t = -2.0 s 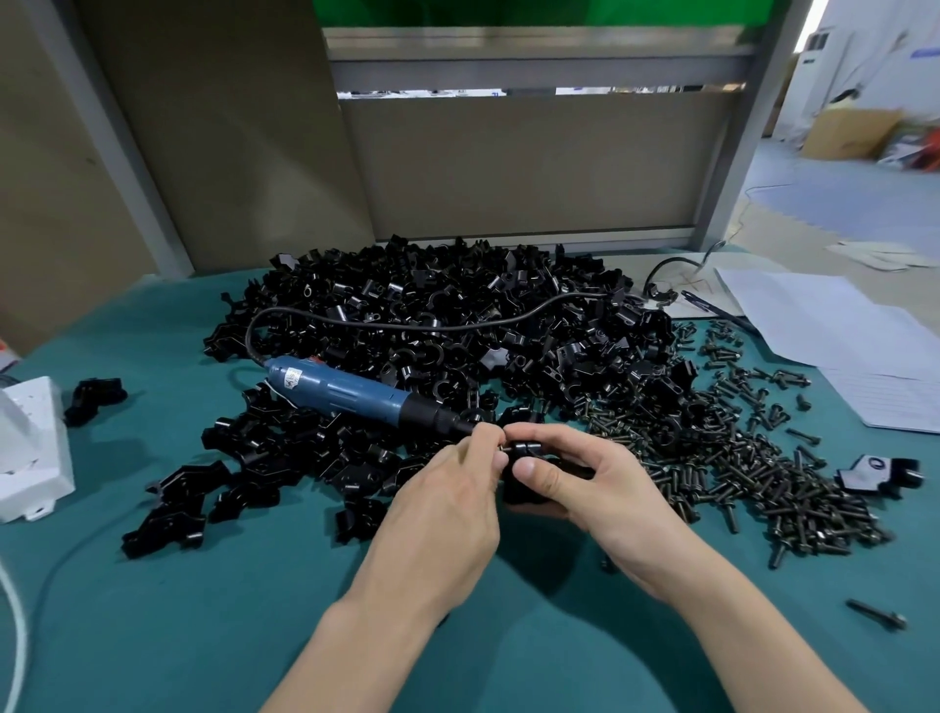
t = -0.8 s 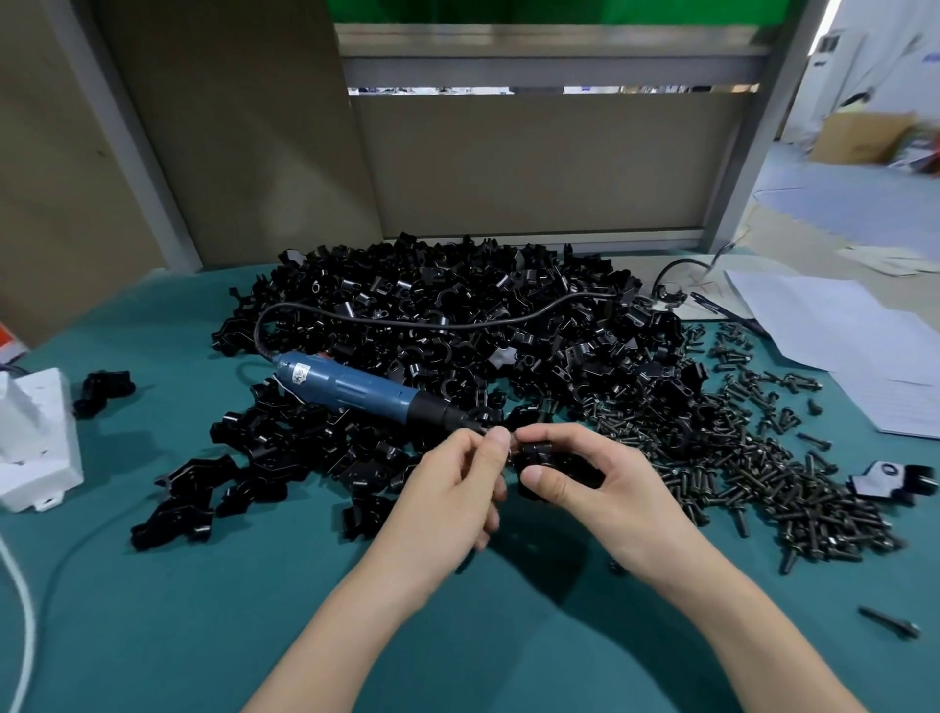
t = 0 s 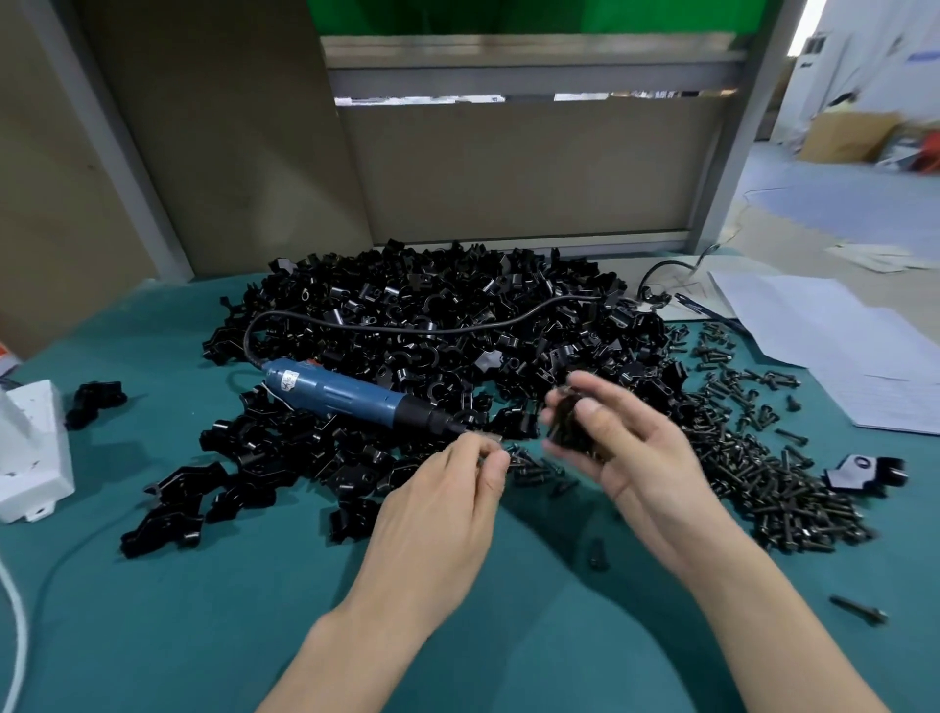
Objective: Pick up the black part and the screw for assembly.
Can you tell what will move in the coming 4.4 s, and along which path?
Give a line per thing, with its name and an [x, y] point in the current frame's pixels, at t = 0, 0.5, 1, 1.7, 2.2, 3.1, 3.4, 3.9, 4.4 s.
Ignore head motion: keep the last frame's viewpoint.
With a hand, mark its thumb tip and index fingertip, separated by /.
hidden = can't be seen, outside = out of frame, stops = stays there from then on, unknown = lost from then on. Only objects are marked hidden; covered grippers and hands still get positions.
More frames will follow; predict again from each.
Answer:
black metal clamp: [571, 423] [691, 401] [688, 401] [554, 445] [541, 452] stops
left hand: [504, 456]/[506, 467] [595, 428]/[601, 407] [590, 439]/[601, 408] [518, 450]/[542, 437] [520, 463]/[531, 451] [524, 463]/[524, 467] [526, 462]/[523, 472] [522, 463]/[524, 474] [520, 457]/[522, 486]
right hand: [583, 412]/[566, 382] [717, 376]/[696, 364] [711, 376]/[688, 362] [562, 418]/[539, 401] [544, 429]/[529, 405] [533, 435]/[521, 411] [533, 438]/[521, 412] stops

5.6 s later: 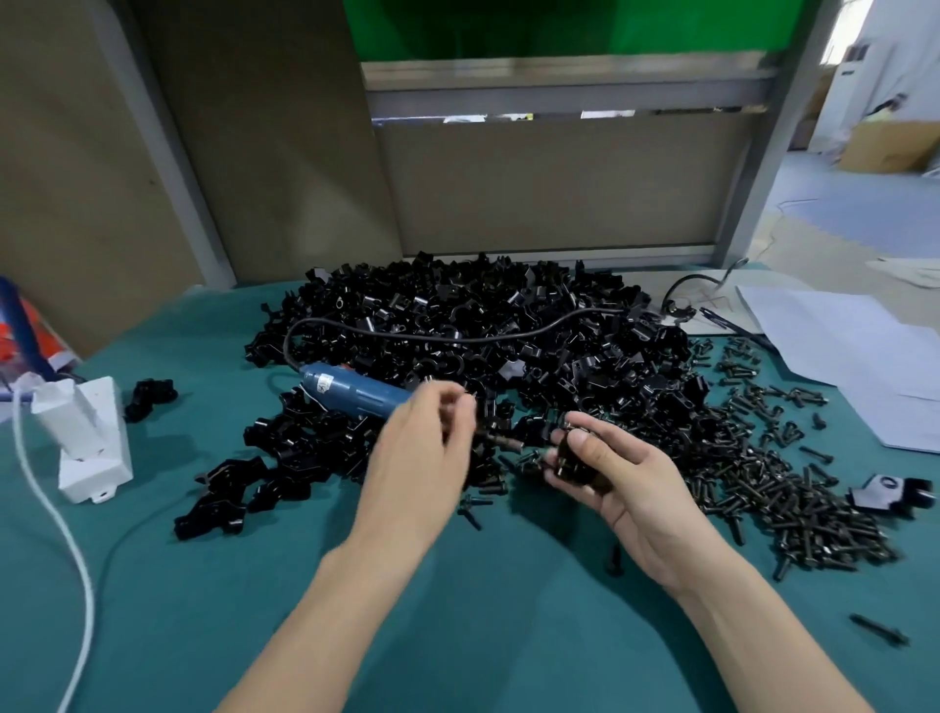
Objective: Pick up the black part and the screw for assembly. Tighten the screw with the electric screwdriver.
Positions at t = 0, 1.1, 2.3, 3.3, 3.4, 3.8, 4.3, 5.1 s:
blue electric screwdriver: [391, 401] [440, 343] [464, 348] [469, 347] [468, 347] [469, 348] [473, 363] [451, 378]
black metal clamp: [574, 459] [594, 440] [611, 432] [613, 436] [613, 436] [612, 437] [629, 424] [617, 421]
left hand: [471, 396]/[470, 395] [462, 321]/[445, 308] [467, 303]/[455, 317] [475, 308]/[466, 319] [477, 309]/[468, 319] [479, 311]/[468, 318] [478, 328]/[469, 336] [445, 336]/[443, 348]
right hand: [575, 439]/[559, 421] [599, 416]/[582, 403] [609, 413]/[605, 392] [611, 416]/[604, 400] [610, 416]/[604, 400] [610, 417]/[604, 400] [609, 408]/[615, 385] [576, 417]/[594, 397]

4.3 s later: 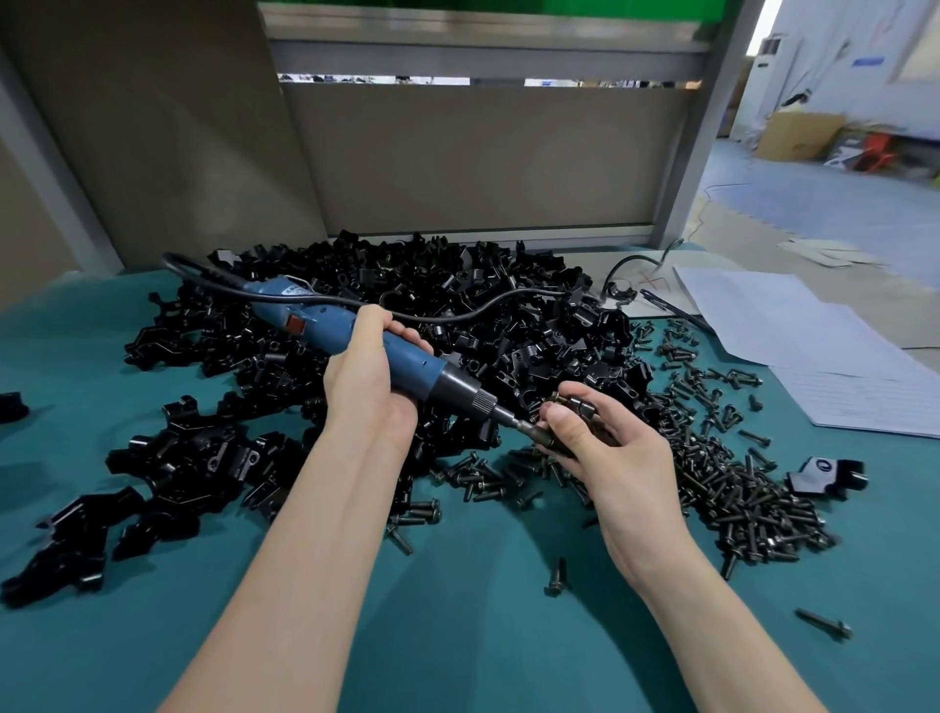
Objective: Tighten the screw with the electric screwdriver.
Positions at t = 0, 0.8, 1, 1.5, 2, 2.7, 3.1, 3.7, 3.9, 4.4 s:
blue electric screwdriver: [394, 362] [370, 379] [367, 378] [314, 365] [346, 374] [350, 377] [359, 380] stops
black metal clamp: [573, 423] [560, 422] [558, 425] [571, 423] [546, 436] stops
left hand: [402, 319]/[391, 328] [366, 328]/[364, 342] [364, 327]/[362, 342] [306, 314]/[304, 327] [337, 325]/[337, 338] [341, 328]/[340, 340] [352, 337]/[350, 346] [357, 336]/[353, 345] stops
right hand: [551, 407]/[557, 379] [515, 418]/[534, 395] [511, 418]/[531, 388] [530, 413]/[545, 386] [499, 429]/[515, 400] stops

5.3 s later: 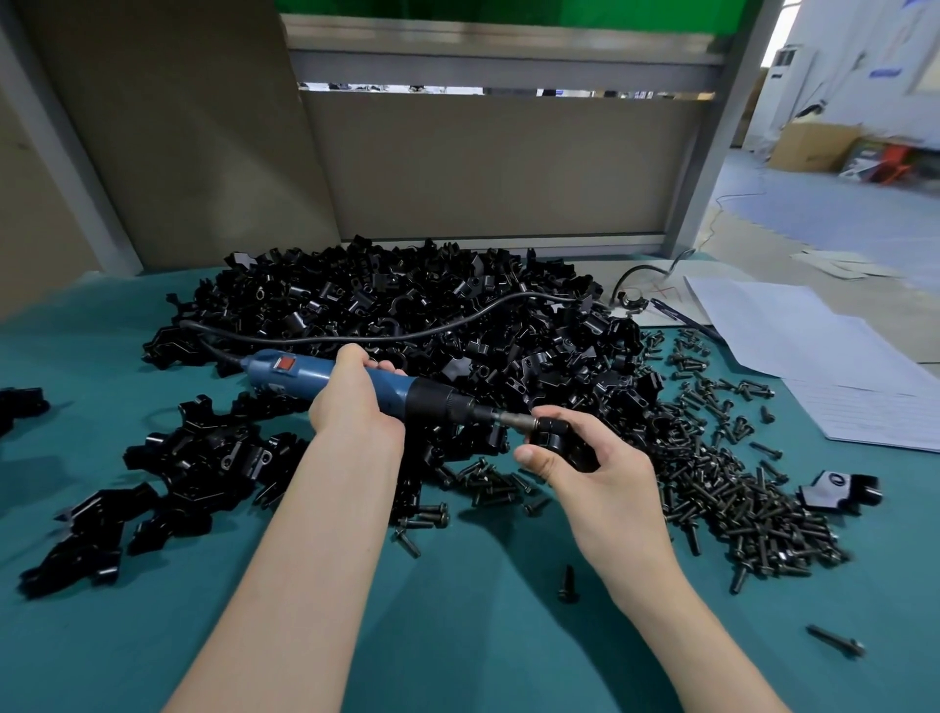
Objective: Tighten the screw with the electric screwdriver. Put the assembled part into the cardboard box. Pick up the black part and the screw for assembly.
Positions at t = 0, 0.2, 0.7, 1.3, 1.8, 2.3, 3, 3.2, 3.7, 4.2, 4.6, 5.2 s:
blue electric screwdriver: [382, 391] [382, 391] [380, 389] [381, 391] [364, 397] [341, 408] stops
black metal clamp: [562, 442] [563, 443] [561, 442] [556, 444] [575, 437] [603, 462] outside hidden hidden hidden hidden hidden
black clamp half: hidden hidden hidden hidden hidden hidden hidden hidden hidden [547, 416] [537, 430] [559, 388]
black clamp half: hidden hidden hidden hidden hidden hidden hidden hidden hidden [409, 484] [397, 479] [339, 457]
left hand: [382, 360]/[368, 364] [381, 360]/[369, 363] [380, 358]/[368, 363] [372, 348]/[368, 361] [338, 344]/[334, 348] [599, 411]/[590, 413] outside outside [427, 510]/[367, 450] [433, 524]/[413, 498] [424, 462]/[418, 468] [353, 431]/[377, 440]
right hand: [516, 445]/[533, 411] [515, 442]/[533, 410] [514, 441]/[532, 411] [508, 449]/[522, 414] [605, 392]/[565, 397] [651, 397]/[591, 401] outside outside [552, 511]/[566, 450] [519, 417]/[538, 363] [518, 422]/[530, 405] [546, 388]/[536, 382]

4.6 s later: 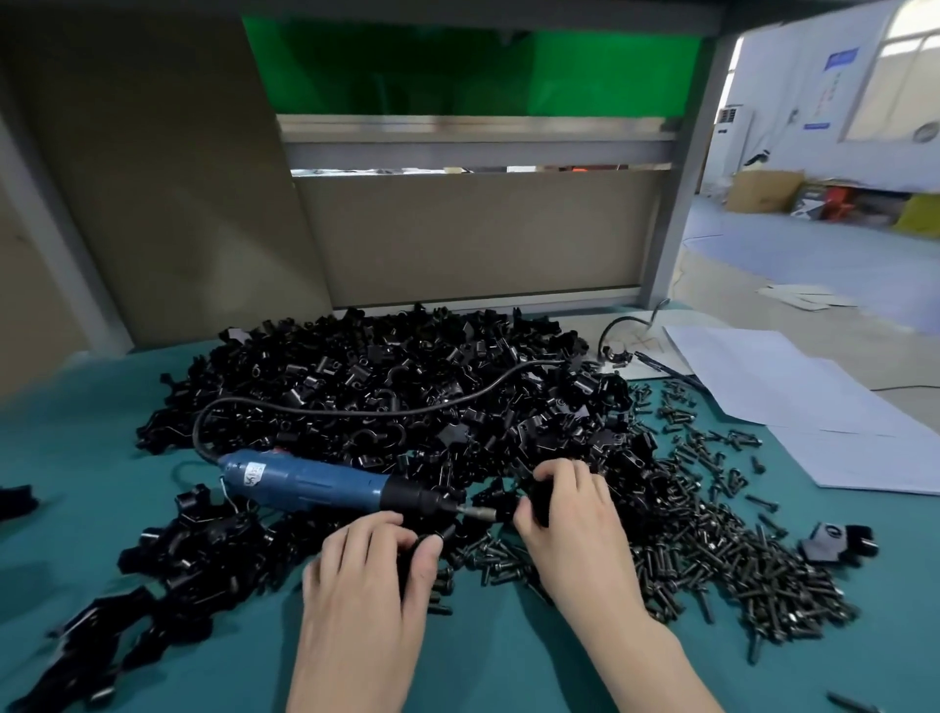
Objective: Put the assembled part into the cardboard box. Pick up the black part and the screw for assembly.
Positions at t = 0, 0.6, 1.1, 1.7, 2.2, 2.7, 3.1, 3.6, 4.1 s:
black clamp half: [539, 497] [559, 455] [479, 490] [465, 505] [469, 497] [456, 525] [460, 530] [447, 529] [446, 519]
black clamp half: [405, 565] [348, 548] [391, 508] [410, 519] [414, 520] [399, 526] [420, 518] [419, 516] [428, 514]
left hand: [433, 548]/[425, 549] [362, 521]/[385, 527] [359, 511]/[377, 489] [416, 535]/[408, 486] [428, 543]/[419, 514] [423, 539]/[405, 485] [428, 536]/[418, 493] [431, 534]/[420, 490] [438, 543]/[425, 492]
right hand: [520, 491]/[531, 472] [546, 458]/[535, 450] [485, 488]/[484, 473] [451, 511]/[438, 470] [453, 515]/[441, 470] [457, 498]/[427, 496] [453, 507]/[420, 494] [443, 516]/[423, 491] [448, 510]/[435, 482]

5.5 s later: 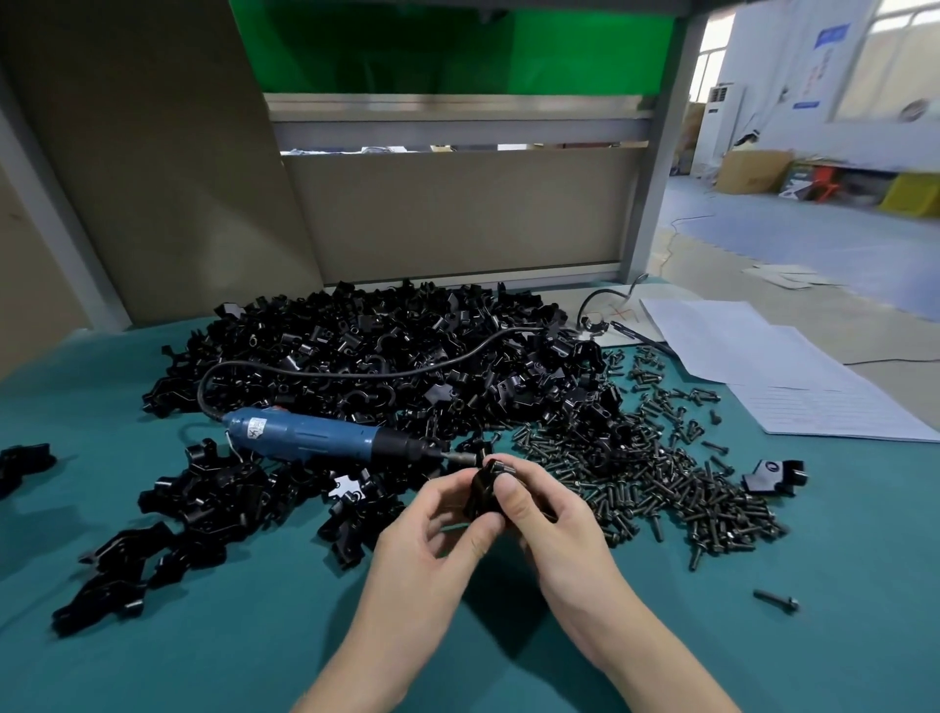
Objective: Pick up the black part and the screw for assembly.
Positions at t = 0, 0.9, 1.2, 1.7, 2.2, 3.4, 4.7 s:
black clamp half: [498, 487] [554, 461] [549, 462] [506, 490] [507, 498] [509, 505] [559, 462]
black clamp half: [483, 490] [544, 463] [540, 463] [497, 492] [495, 500] [497, 507] [549, 462]
dark metal screw: hidden hidden [501, 522] [470, 464] [479, 473] [476, 485] [547, 434]
left hand: [498, 517]/[490, 470] [486, 536]/[489, 517] [498, 535]/[496, 524] [456, 473]/[463, 453] [467, 477]/[475, 458] [469, 488]/[477, 485] [483, 502]/[491, 499]
right hand: [495, 472]/[480, 460] [566, 443]/[549, 429] [559, 441]/[544, 428] [508, 463]/[491, 447] [494, 482]/[479, 461] [481, 497]/[471, 472] [557, 438]/[536, 436]

